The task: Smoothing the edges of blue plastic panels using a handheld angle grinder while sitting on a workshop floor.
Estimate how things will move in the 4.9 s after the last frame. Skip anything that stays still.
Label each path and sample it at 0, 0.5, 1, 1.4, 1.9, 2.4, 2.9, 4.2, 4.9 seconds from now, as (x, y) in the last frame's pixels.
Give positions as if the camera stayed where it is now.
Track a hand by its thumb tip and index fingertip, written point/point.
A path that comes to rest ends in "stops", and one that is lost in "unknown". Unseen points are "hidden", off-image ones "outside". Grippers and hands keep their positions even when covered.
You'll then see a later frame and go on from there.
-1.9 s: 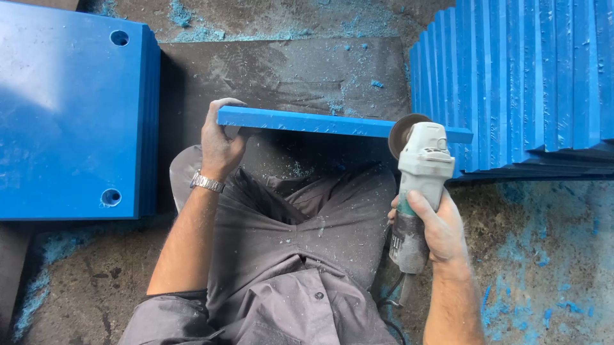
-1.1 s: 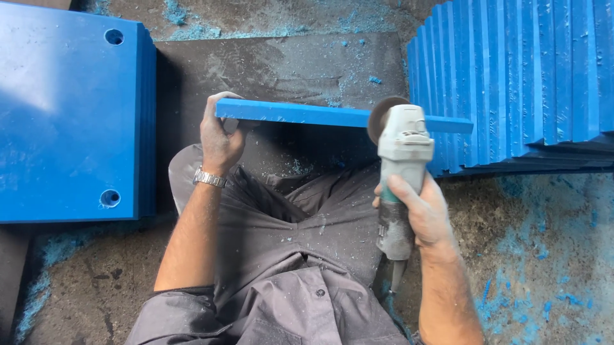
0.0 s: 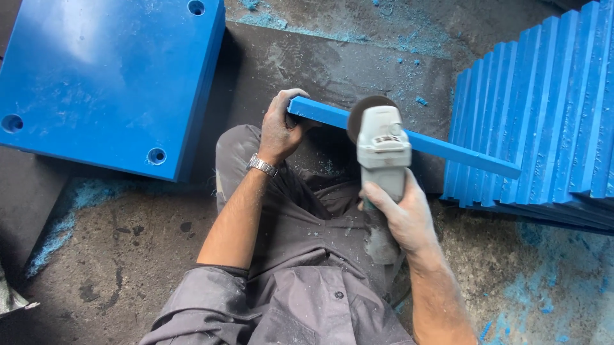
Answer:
blue plastic panel: (407, 140) (407, 139) (406, 140) (411, 139) (404, 141) (397, 145) (389, 143) (425, 109) (431, 97)
angle grinder: (383, 173) (371, 171) (388, 175) (327, 172) (414, 208) (484, 234) (509, 249) (478, 307) (478, 291)
left hand: (316, 120)/(303, 95) (316, 118)/(304, 93) (312, 120)/(303, 95) (315, 120)/(303, 94) (314, 122)/(308, 98) (316, 126)/(311, 102) (313, 121)/(308, 100) (517, 105)/(530, 78) (366, 89)/(361, 58)
right hand: (368, 186)/(377, 170) (357, 183)/(365, 168) (374, 183)/(380, 171) (318, 183)/(321, 170) (415, 210)/(402, 201) (486, 238)/(471, 224) (519, 250)/(497, 238) (486, 307)/(465, 296) (483, 297)/(468, 280)

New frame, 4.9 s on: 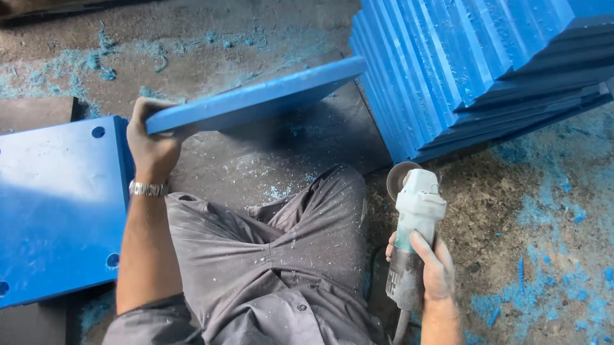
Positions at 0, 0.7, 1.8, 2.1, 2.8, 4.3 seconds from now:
blue plastic panel: (259, 101) (258, 132) (253, 130) (254, 130) (255, 129) (240, 138)
angle grinder: (413, 233) (391, 172) (392, 169) (391, 168) (253, 185) (192, 202)
left hand: (199, 126)/(174, 109) (209, 163)/(182, 144) (209, 161)/(178, 142) (209, 161)/(179, 142) (207, 158)/(175, 141) (194, 162)/(167, 149)
right hand: (416, 236)/(403, 227) (380, 181)/(383, 168) (382, 175)/(384, 163) (383, 177)/(386, 162) (241, 215)/(258, 185) (184, 230)/(200, 201)

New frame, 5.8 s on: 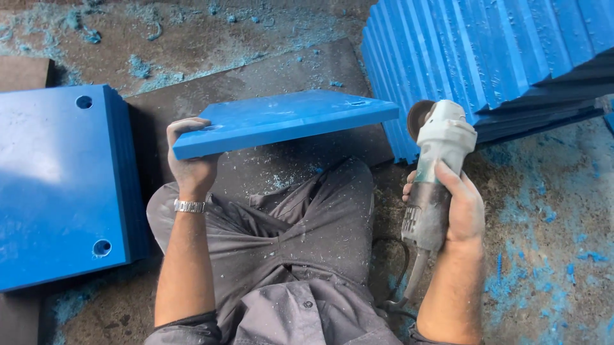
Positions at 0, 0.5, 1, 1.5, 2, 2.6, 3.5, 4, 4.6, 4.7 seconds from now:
blue plastic panel: (284, 119) (291, 86) (276, 95) (282, 141) (276, 141) (269, 96) (286, 126) (284, 135) (284, 128) (281, 127)
angle grinder: (436, 173) (430, 211) (426, 225) (424, 226) (421, 221) (413, 226) (416, 223) (381, 204) (319, 199) (311, 198)
left hand: (227, 145)/(199, 126) (282, 93)/(280, 63) (365, 85)/(380, 58) (308, 191)/(305, 164) (310, 189)/(311, 167) (358, 82)/(366, 57) (208, 144)/(195, 127) (218, 163)/(194, 143) (219, 164)/(190, 148) (219, 165)/(191, 149)
right hand: (439, 167)/(422, 164) (433, 205)/(421, 203) (428, 218)/(418, 215) (424, 219)/(414, 215) (422, 215)/(413, 211) (414, 218)/(403, 216) (412, 224)/(403, 216) (375, 215)/(370, 200) (312, 220)/(313, 198) (305, 220)/(306, 196)

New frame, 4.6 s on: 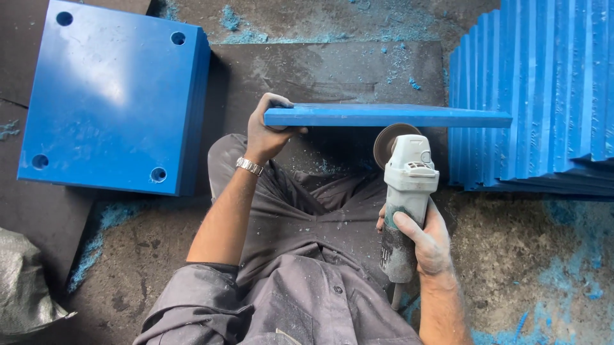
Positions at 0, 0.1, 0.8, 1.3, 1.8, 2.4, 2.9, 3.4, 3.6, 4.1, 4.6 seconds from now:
blue plastic panel: (386, 116) (384, 114) (381, 113) (383, 115) (378, 116) (378, 114) (387, 112) (390, 115) (390, 119) (399, 91) (380, 84)
angle grinder: (406, 198) (398, 194) (294, 176) (465, 188) (510, 194) (425, 168) (321, 159) (300, 163) (313, 163) (481, 226) (474, 261)
left hand: (308, 130)/(288, 106) (308, 131)/(289, 107) (294, 121)/(283, 107) (311, 130)/(289, 105) (306, 128)/(287, 103) (307, 127)/(286, 100) (290, 115)/(286, 101) (302, 124)/(287, 104) (303, 127)/(287, 105) (320, 95)/(313, 71) (487, 82)/(540, 64)
right hand: (396, 216)/(396, 194) (389, 214)/(389, 190) (284, 194)/(291, 176) (468, 188)/(456, 179) (506, 197)/(500, 182) (411, 181)/(419, 164) (310, 185)/(319, 162) (290, 186)/(299, 160) (303, 184)/(313, 161) (475, 230)/(471, 220) (473, 258)/(463, 251)

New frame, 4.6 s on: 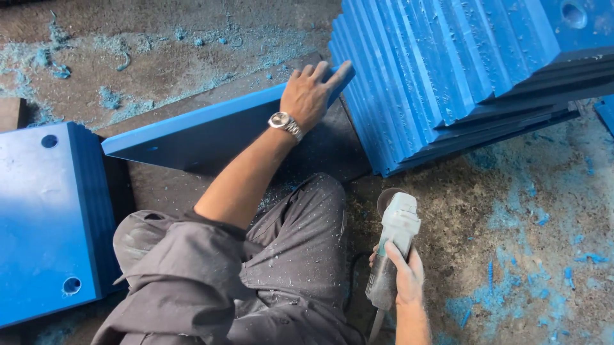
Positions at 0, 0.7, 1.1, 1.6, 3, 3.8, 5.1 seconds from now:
blue plastic panel: (230, 129) (209, 129) (159, 166) (159, 170) (186, 155) (184, 155) (176, 155)
angle grinder: (393, 247) (393, 254) (387, 244) (373, 234) (334, 184) (318, 184) (296, 193)
left hand: (323, 88)/(350, 58) (334, 84)/(335, 65) (109, 159)/(75, 130) (164, 176)/(108, 153) (129, 193)/(91, 180) (128, 191)/(89, 179) (122, 189)/(80, 179)
right hand: (389, 245)/(384, 241) (389, 251)/(386, 244) (383, 243)/(378, 239) (369, 239)/(364, 227) (320, 203)/(329, 178) (302, 208)/(315, 179) (281, 219)/(291, 193)

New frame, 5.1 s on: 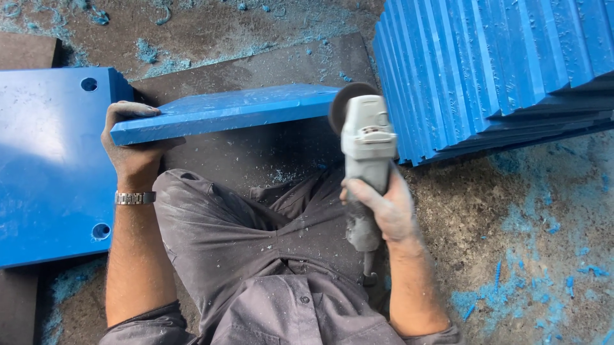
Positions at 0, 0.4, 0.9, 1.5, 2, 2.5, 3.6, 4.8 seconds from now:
blue plastic panel: (240, 109) (237, 109) (242, 114) (236, 118) (243, 117) (247, 118) (250, 116) (216, 110)
angle grinder: (366, 163) (391, 163) (229, 180) (292, 171) (192, 189) (166, 190) (353, 189) hidden
left hand: (185, 135)/(150, 117) (184, 131)/(148, 114) (184, 139)/(142, 119) (185, 144)/(142, 121) (176, 136)/(144, 119) (176, 136)/(150, 119) (191, 139)/(161, 126) (261, 116)/(253, 82)
right hand: (350, 185)/(355, 163) (375, 181)/(380, 159) (218, 210)/(232, 176) (275, 196)/(288, 170) (183, 221)/(196, 187) (160, 223)/(169, 187) (348, 194)/(342, 182) unknown

